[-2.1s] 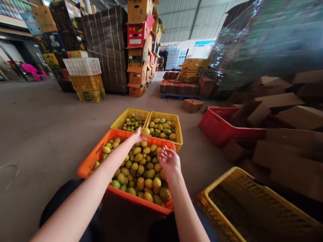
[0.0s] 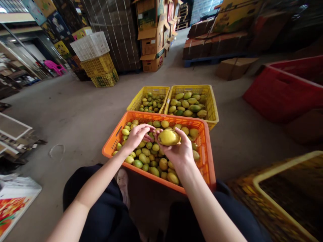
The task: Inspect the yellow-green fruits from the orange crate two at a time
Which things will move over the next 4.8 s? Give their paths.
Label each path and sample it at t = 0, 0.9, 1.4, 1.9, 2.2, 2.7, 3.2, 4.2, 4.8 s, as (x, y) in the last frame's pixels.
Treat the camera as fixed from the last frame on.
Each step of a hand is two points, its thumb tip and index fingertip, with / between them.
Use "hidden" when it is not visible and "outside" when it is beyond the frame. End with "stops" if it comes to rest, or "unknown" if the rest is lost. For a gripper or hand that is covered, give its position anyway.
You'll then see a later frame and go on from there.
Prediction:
large yellow-green fruit: (169, 138) (192, 133) (168, 141) (170, 141) (172, 142) (161, 146) (174, 141) (176, 137) (166, 132)
small round yellow fruit: hidden (156, 147) (134, 136) (137, 135) (141, 138) (148, 142) (159, 146) (157, 136) (148, 132)
left hand: (149, 129)/(154, 130) (158, 150)/(160, 146) (132, 128)/(138, 137) (135, 127)/(137, 127) (139, 128)/(144, 130) (144, 130)/(152, 131) (155, 135)/(163, 140) (161, 149)/(157, 128) (146, 126)/(150, 131)
right hand: (174, 128)/(171, 128) (201, 124)/(192, 127) (168, 133)/(169, 131) (173, 133)/(168, 133) (172, 130)/(168, 132) (164, 134)/(161, 135) (177, 131)/(175, 132) (180, 125)/(176, 126) (170, 127)/(166, 127)

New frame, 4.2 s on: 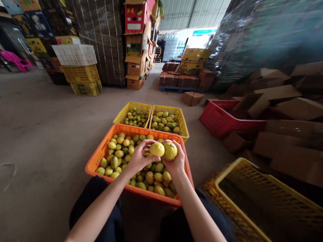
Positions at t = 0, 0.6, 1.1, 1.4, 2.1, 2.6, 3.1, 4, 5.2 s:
large yellow-green fruit: (170, 151) (160, 146) (152, 148) (151, 149) (151, 149) (151, 144) (152, 143) (150, 150) (152, 153)
small round yellow fruit: (157, 150) (144, 146) (139, 145) (137, 144) (140, 144) (134, 140) (136, 140) (136, 145) (131, 146)
left hand: (161, 161)/(156, 143) (143, 140)/(146, 145) (133, 140)/(143, 145) (132, 140)/(142, 144) (135, 140)/(144, 143) (140, 143)/(133, 136) (142, 147)/(134, 136) (132, 140)/(142, 143) (130, 140)/(136, 142)
right hand: (173, 140)/(169, 141) (164, 142)/(161, 141) (155, 141)/(152, 145) (154, 142)/(151, 145) (153, 144)/(149, 145) (146, 147)/(152, 139) (148, 147)/(153, 136) (151, 142)/(148, 144) (152, 142)/(149, 145)

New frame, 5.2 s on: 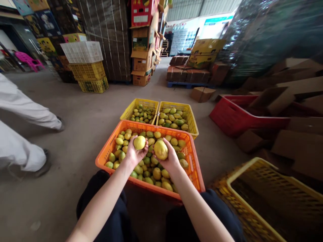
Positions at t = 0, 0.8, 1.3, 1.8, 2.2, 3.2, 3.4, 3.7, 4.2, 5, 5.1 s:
large yellow-green fruit: (161, 149) (166, 149) (172, 147) (191, 152) (174, 158) hidden hidden hidden hidden hidden hidden
small round yellow fruit: (139, 143) (146, 145) (152, 150) hidden hidden hidden hidden hidden hidden hidden hidden
left hand: (139, 136)/(145, 138) (142, 137)/(145, 132) (152, 142)/(158, 142) unknown
right hand: (161, 139)/(158, 141) (169, 140)/(166, 135) (177, 139)/(173, 133) (193, 144)/(190, 138) (175, 150)/(170, 147) unknown

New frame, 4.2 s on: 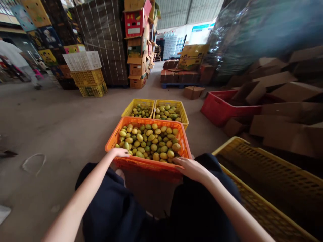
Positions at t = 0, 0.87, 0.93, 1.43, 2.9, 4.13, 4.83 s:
green oval fruit: hidden hidden hidden (154, 139) (170, 145) (165, 141) (161, 141)

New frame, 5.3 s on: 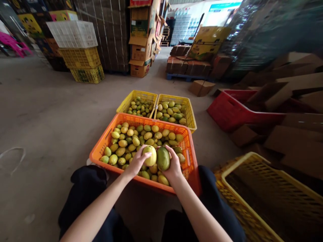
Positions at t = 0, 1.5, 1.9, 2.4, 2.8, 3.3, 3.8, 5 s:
green oval fruit: (163, 159) (163, 155) (161, 155) (162, 157) (162, 157) (162, 156) (161, 156) (138, 170)
yellow oval fruit: (149, 155) (143, 150) (140, 155) (147, 155) (148, 155) (148, 156) (148, 157) (143, 154)
left hand: (150, 152)/(151, 148) (141, 145)/(145, 139) (136, 146)/(143, 140) (142, 145)/(149, 139) (143, 145)/(149, 139) (144, 146)/(149, 140) (145, 147)/(149, 141) (142, 148)/(146, 152)
right hand: (165, 145)/(160, 146) (165, 145)/(161, 144) (166, 145)/(161, 143) (166, 147)/(162, 144) (166, 146)/(162, 144) (166, 146)/(163, 144) (165, 146)/(162, 145) (133, 177)/(132, 163)

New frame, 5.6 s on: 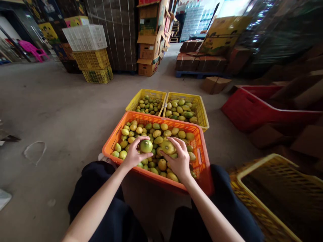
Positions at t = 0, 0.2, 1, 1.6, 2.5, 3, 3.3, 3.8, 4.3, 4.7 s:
green oval fruit: (146, 146) (144, 145) (141, 144) (154, 144) hidden hidden hidden hidden hidden hidden
yellow oval fruit: (169, 147) (168, 149) (172, 154) (191, 145) hidden hidden hidden hidden hidden hidden
long yellow-green fruit: hidden hidden hidden hidden hidden (189, 148) (187, 149) (189, 137) (181, 162) (175, 157)
left hand: (150, 154)/(147, 139) (145, 144)/(146, 135) (140, 140)/(147, 135) (157, 141)/(159, 142) (154, 154)/(156, 157) (141, 171)/(139, 167) (141, 165)/(140, 160) (142, 164)/(140, 160) (137, 161)/(135, 158) (145, 165)/(142, 162)
right hand: (162, 150)/(167, 138) (160, 152)/(168, 142) (171, 145)/(163, 143) (194, 138)/(189, 135) unknown

